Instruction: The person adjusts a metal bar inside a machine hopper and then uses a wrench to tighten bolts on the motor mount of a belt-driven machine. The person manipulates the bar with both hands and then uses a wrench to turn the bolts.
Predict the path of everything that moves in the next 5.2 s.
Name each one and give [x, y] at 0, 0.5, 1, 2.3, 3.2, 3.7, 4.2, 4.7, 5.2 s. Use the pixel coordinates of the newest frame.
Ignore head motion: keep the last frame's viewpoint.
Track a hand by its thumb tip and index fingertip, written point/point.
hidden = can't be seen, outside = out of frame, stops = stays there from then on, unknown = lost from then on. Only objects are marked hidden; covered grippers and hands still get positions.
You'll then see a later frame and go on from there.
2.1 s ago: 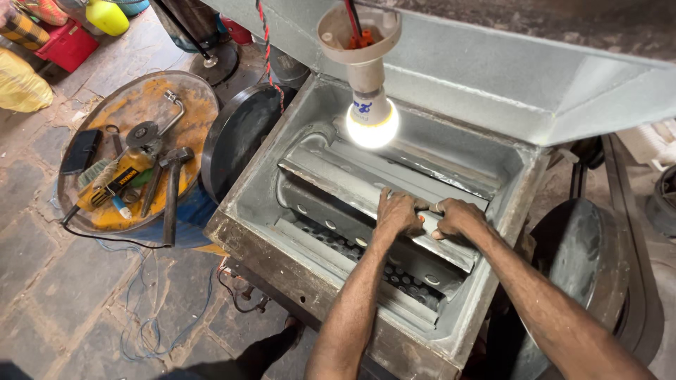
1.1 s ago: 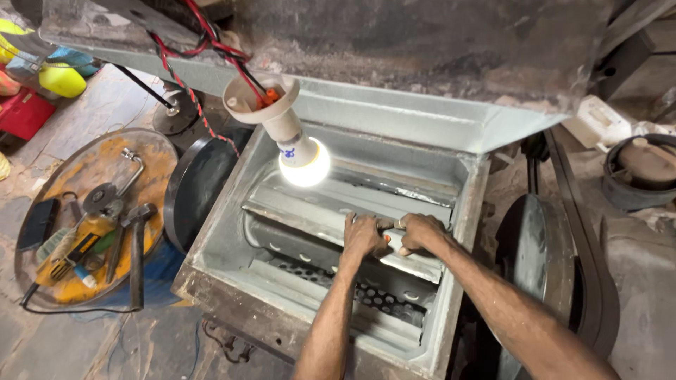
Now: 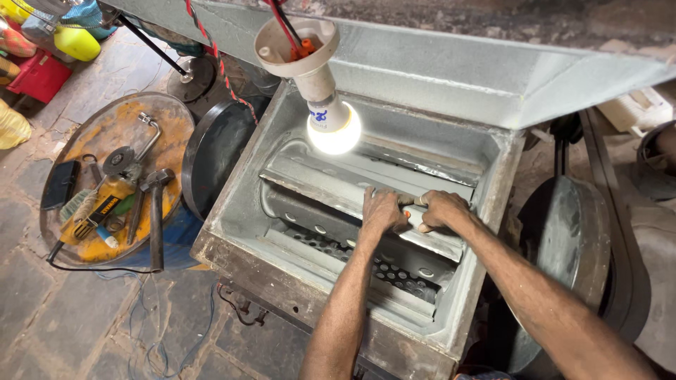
grey metal rotor with blade bar: [357, 198] [353, 205] [357, 198] [360, 198] [360, 196] [362, 193] [368, 192] [374, 197] [375, 193]
left hand: [402, 221]/[403, 204] [401, 225]/[409, 203] [409, 221]/[411, 200] [421, 215]/[417, 196] [419, 218]/[415, 199] [420, 222]/[422, 201] [425, 217]/[426, 199] [432, 221]/[434, 201] [435, 220]/[434, 198]
right hand: [425, 227]/[422, 203] [423, 233]/[418, 211] [425, 228]/[424, 209] [422, 221]/[425, 214] [424, 221]/[423, 214] [445, 238]/[442, 232] [438, 231]/[437, 228] [435, 234]/[433, 230] [436, 235]/[437, 226]

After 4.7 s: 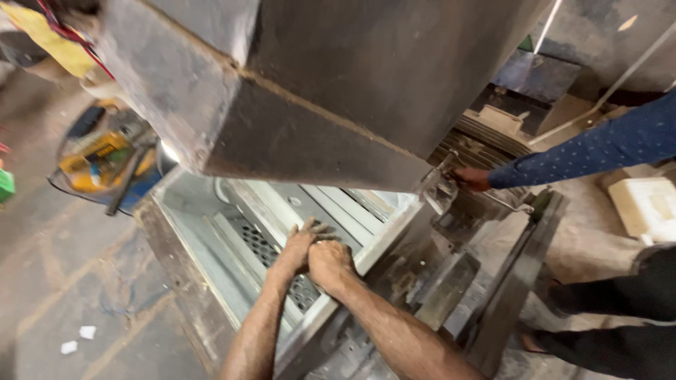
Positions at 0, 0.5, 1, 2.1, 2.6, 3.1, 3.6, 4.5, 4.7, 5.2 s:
grey metal rotor with blade bar: [277, 216] [278, 214] [277, 212] [273, 210] [280, 212] [271, 214] [270, 213] [451, 177] stops
steel wrench: hidden hidden hidden hidden hidden hidden hidden [502, 181] [495, 163] [481, 165]
left hand: [326, 253]/[337, 237] [330, 253]/[339, 234] [330, 252]/[337, 235] [327, 247]/[338, 231] [336, 238]/[340, 225] [338, 238]/[342, 229] [340, 235]/[345, 227] [475, 259]/[473, 245] [510, 196]/[508, 187] [483, 149]/[477, 149]
right hand: [319, 265]/[321, 262] [320, 267]/[326, 260] [321, 269]/[326, 261] [327, 263]/[328, 259] [328, 266]/[335, 256] [338, 266]/[342, 254] [340, 264]/[344, 253] [499, 172]/[491, 168] [501, 157]/[497, 156] [479, 170]/[473, 167]

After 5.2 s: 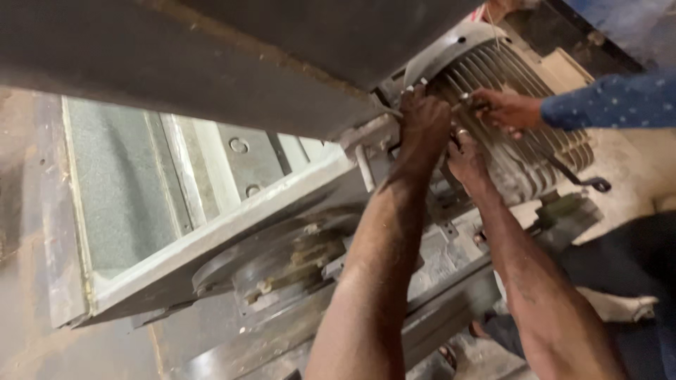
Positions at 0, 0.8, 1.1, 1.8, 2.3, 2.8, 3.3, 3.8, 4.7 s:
steel wrench: [454, 137] [473, 124] [469, 121] [467, 135] [466, 145] [443, 130] [446, 129] [453, 134] [454, 140]
left hand: [448, 122]/[441, 118] [474, 120]/[455, 113] [474, 121]/[454, 115] [449, 126]/[447, 129] [456, 134]/[452, 127] [423, 112]/[420, 107] [426, 117]/[432, 117] [432, 115]/[436, 113] [442, 110]/[434, 114]
right hand: [446, 143]/[445, 135] [472, 132]/[464, 114] [470, 129]/[462, 114] [491, 106]/[488, 96] [468, 150]/[457, 144] [446, 137]/[444, 136] [448, 135]/[449, 139] [458, 142]/[453, 152] [463, 154]/[454, 156]

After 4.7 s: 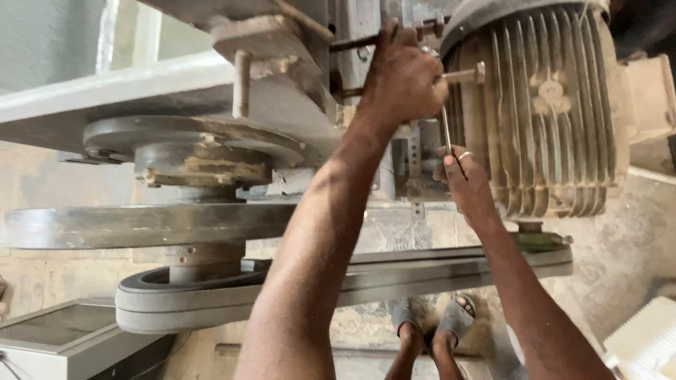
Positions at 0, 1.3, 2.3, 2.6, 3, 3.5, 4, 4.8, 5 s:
steel wrench: [447, 132] [446, 112] [446, 106] stops
left hand: [440, 83]/[428, 85] [427, 83]/[432, 85] stops
right hand: [447, 155]/[439, 152] [445, 110]/[442, 104] stops

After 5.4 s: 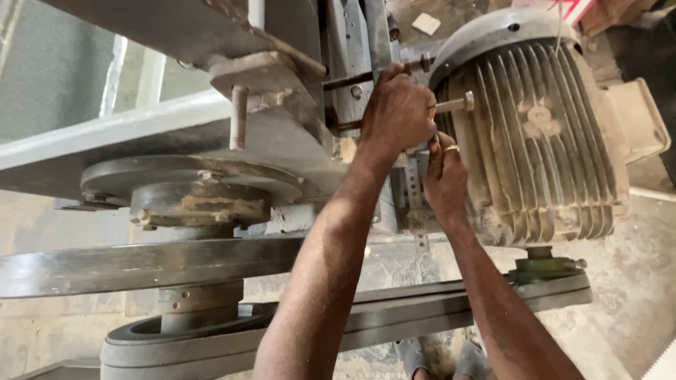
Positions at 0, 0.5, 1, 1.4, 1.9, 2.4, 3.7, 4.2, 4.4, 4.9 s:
steel wrench: [436, 137] [436, 140] [438, 137] [439, 141] [439, 142] [442, 145] [456, 170] [456, 170] [456, 170] [474, 152]
left hand: [422, 119]/[426, 115] [423, 121]/[426, 120] [425, 123]/[429, 117] [425, 125]/[430, 119] [426, 125]/[430, 118] [425, 126]/[430, 122] [449, 77]/[480, 67] [450, 79]/[497, 53] [453, 87]/[477, 77] [462, 116]/[464, 110]
right hand: [436, 142]/[436, 130] [436, 146]/[436, 133] [436, 144]/[435, 134] [438, 147]/[439, 133] [436, 148]/[437, 135] [438, 149]/[437, 137] outside/[434, 0] outside outside [469, 163]/[471, 154]

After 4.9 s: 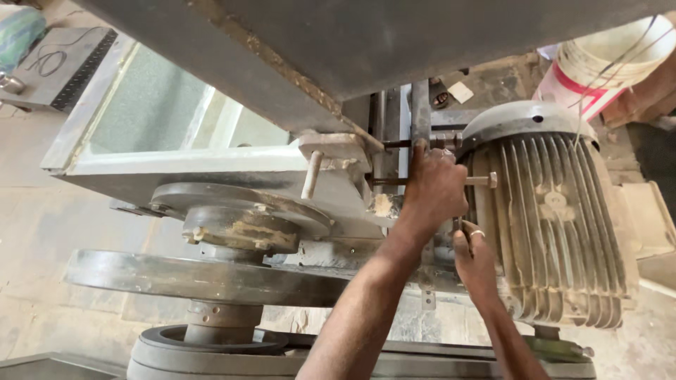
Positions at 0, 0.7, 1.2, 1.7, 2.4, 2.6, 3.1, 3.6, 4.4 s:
left hand: [453, 188]/[454, 183] [450, 141]/[449, 167] [450, 155]/[450, 168] [446, 156]/[449, 160] [453, 177]/[454, 181] [453, 176]/[453, 178] [452, 172]/[452, 186] stops
right hand: [457, 231]/[458, 224] [447, 27]/[443, 27] [407, 21]/[404, 25] [503, 45]/[491, 37] [467, 234]/[462, 234] [465, 236]/[458, 239] [465, 238]/[459, 243] stops

